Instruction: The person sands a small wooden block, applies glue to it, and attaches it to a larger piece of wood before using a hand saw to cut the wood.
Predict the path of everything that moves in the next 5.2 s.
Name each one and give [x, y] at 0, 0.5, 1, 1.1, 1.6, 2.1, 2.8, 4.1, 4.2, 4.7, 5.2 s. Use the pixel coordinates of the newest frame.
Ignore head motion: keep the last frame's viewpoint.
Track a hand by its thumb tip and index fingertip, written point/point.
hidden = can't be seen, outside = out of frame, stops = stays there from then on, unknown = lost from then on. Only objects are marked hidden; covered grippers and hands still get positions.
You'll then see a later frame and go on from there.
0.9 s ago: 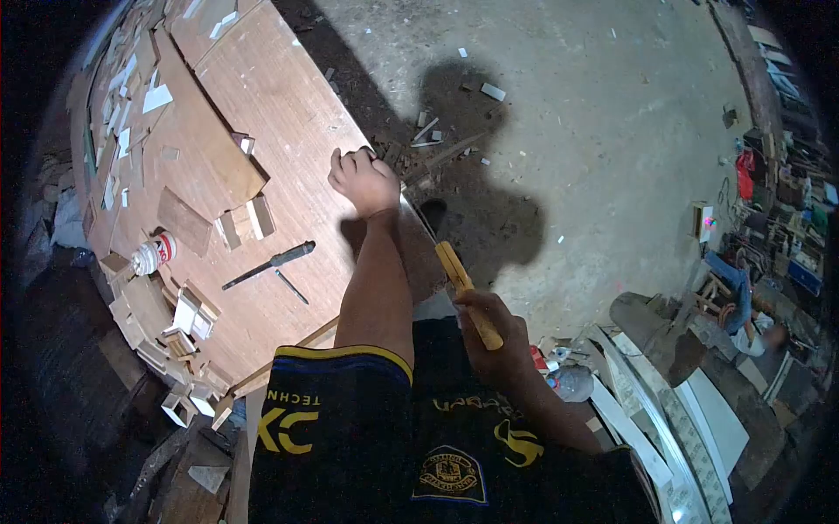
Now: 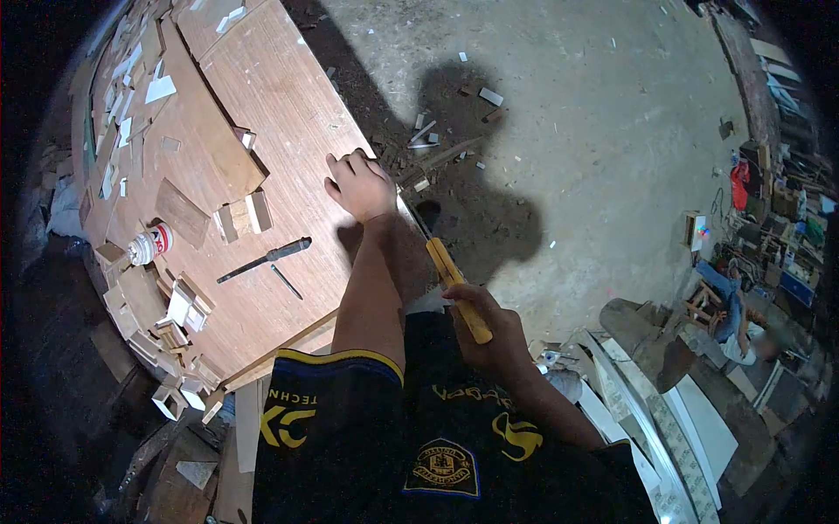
hand saw with yellow handle: [444, 265] [453, 265] [434, 224] [424, 218] [416, 209] [407, 215] [413, 216] [446, 245] [445, 247] [443, 250] [428, 236]
right hand: [455, 317]/[454, 294] [462, 317]/[463, 300] [447, 263]/[443, 243] [440, 256]/[433, 238] [434, 251]/[427, 230] [421, 256]/[416, 237] [424, 263]/[422, 241] [461, 294]/[458, 276] [461, 295]/[457, 277] [457, 303]/[454, 280] [441, 291]/[439, 262]

